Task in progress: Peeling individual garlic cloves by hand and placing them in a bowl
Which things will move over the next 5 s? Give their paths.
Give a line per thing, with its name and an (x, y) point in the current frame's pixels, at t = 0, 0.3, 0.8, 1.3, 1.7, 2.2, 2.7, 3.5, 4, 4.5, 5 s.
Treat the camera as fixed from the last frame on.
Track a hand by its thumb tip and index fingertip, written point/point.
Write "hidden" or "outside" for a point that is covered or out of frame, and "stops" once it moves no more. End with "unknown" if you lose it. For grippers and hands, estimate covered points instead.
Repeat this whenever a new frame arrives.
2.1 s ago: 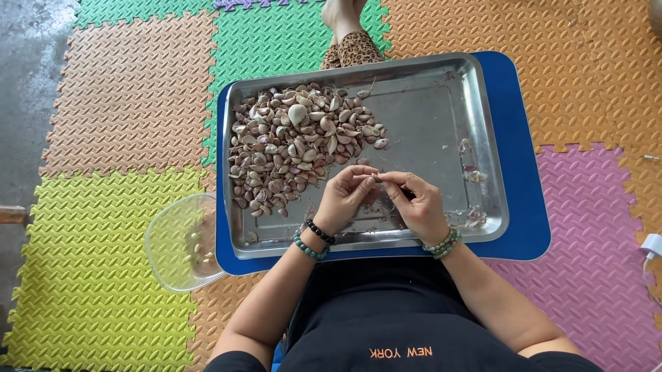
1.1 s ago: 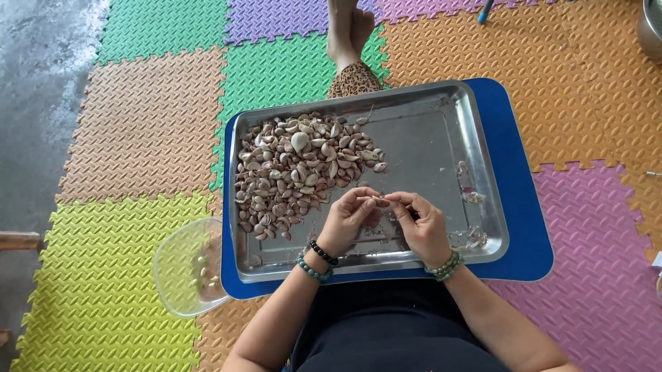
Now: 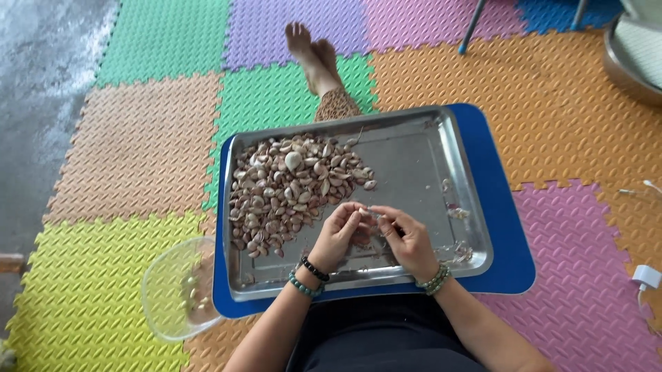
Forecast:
left hand: (356, 211)/(364, 207) (358, 211)/(365, 208) (356, 216)/(362, 214) (359, 215)/(365, 212) (363, 218)/(367, 218) (362, 221)/(365, 214) (355, 215)/(361, 209) (361, 220)/(361, 207) stops

